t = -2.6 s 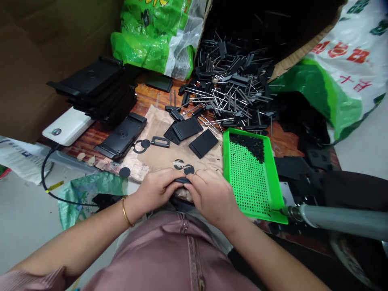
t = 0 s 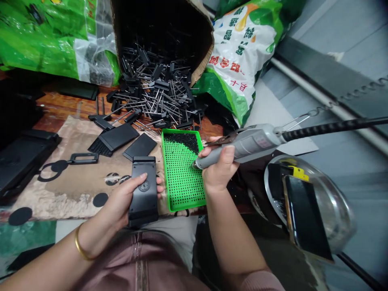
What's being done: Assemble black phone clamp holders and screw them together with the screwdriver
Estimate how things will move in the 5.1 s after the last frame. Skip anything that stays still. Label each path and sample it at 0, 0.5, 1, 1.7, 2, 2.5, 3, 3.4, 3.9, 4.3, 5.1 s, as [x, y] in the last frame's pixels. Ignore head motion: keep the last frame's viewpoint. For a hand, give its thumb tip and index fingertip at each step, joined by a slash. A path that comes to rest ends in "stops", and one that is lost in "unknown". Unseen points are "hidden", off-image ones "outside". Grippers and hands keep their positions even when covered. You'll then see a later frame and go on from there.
grey electric screwdriver: [242, 146] [231, 142] [244, 145] [205, 141] [200, 143] [208, 152] [234, 144] [231, 145] [222, 148] [170, 133] [165, 136]
right hand: [229, 145]/[214, 141] [222, 141]/[207, 139] [251, 139]/[209, 138] [211, 138]/[179, 139] [204, 144]/[174, 144] [217, 163]/[181, 144] [229, 146]/[209, 142] [227, 147]/[208, 142] [247, 148]/[196, 142] [193, 132]/[157, 135] [186, 136]/[155, 138]

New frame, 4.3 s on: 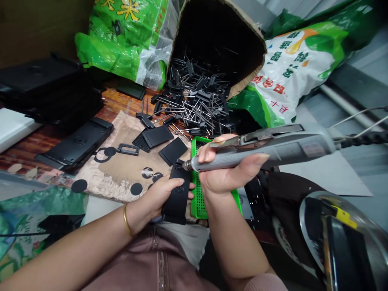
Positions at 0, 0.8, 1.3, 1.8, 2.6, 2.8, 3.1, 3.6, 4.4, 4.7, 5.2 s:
grey electric screwdriver: [258, 150] [251, 151] [256, 152] [249, 151] [317, 173] [303, 173] [283, 167] [282, 169] [289, 200] [282, 200] [287, 220]
black phone clamp holder: [178, 192] [177, 192] [177, 192] [178, 192] [176, 186] [177, 181] stops
right hand: [268, 151]/[219, 144] [261, 153]/[215, 146] [260, 156]/[214, 146] [250, 158]/[210, 147] [321, 184]/[261, 155] [309, 176]/[266, 159] [279, 167]/[253, 157] [284, 168]/[258, 158] [306, 219]/[243, 188] [294, 217]/[237, 187] [285, 242]/[227, 203]

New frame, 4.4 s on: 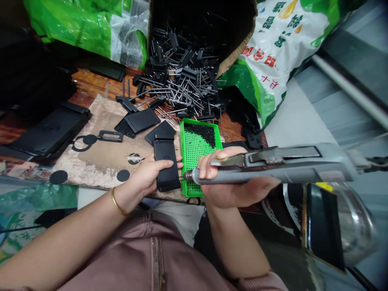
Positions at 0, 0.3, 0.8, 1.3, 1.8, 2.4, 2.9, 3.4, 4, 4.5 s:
grey electric screwdriver: [267, 167] [260, 168] [263, 185] [290, 149] [264, 139] [278, 173] [248, 169] [246, 172] [241, 188] [269, 149]
black phone clamp holder: [166, 162] [166, 163] [167, 164] [164, 163] [163, 165] [166, 163] [166, 163] [166, 162] [166, 162] [159, 159]
left hand: [177, 163]/[179, 156] [177, 164]/[179, 155] [177, 164]/[180, 157] [172, 157]/[177, 156] [170, 157]/[176, 156] [166, 151]/[179, 154] [167, 152]/[179, 153] [167, 151]/[178, 152] [168, 149]/[177, 149] [148, 143]/[167, 141]
right hand: [280, 182]/[222, 160] [269, 181]/[217, 160] [258, 205]/[207, 177] [302, 150]/[261, 138] [262, 135]/[242, 132] [314, 194]/[236, 166] [256, 189]/[202, 167] [246, 190]/[197, 167] [233, 210]/[190, 187] [215, 183]/[234, 158]

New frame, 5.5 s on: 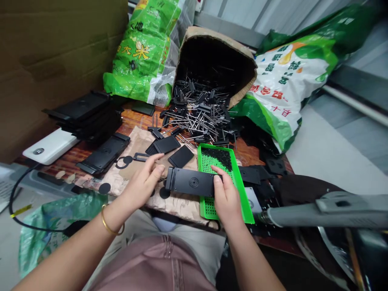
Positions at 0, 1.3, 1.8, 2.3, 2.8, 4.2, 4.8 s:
black phone clamp holder: [193, 184] [175, 188] [75, 93] [84, 106] [75, 100] stops
black phone clamp holder: [105, 153] [105, 153] [105, 153] [105, 153] [109, 155] [181, 186] [182, 189]
left hand: [165, 166]/[166, 157] [174, 206]/[172, 170] [91, 108]/[60, 96] [100, 113]/[77, 100] [112, 139]/[105, 138] [151, 173]/[151, 163] [148, 176]/[148, 167]
right hand: [214, 176]/[209, 167] [192, 175]/[187, 164] [194, 183]/[190, 170] [193, 184]/[189, 174] [194, 184]/[189, 176] [216, 180]/[209, 172] [218, 182]/[211, 175]

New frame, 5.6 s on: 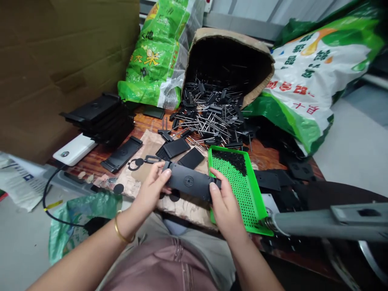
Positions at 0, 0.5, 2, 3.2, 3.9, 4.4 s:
black phone clamp holder: [189, 181] [190, 190] [201, 191] [177, 199] [181, 216] [185, 189]
left hand: [175, 171]/[176, 169] [160, 174]/[163, 166] unknown
right hand: [210, 184]/[208, 170] [224, 184]/[218, 173] [223, 186]/[219, 173] [201, 201]/[193, 198] [195, 182]/[189, 175] [190, 178]/[190, 171]

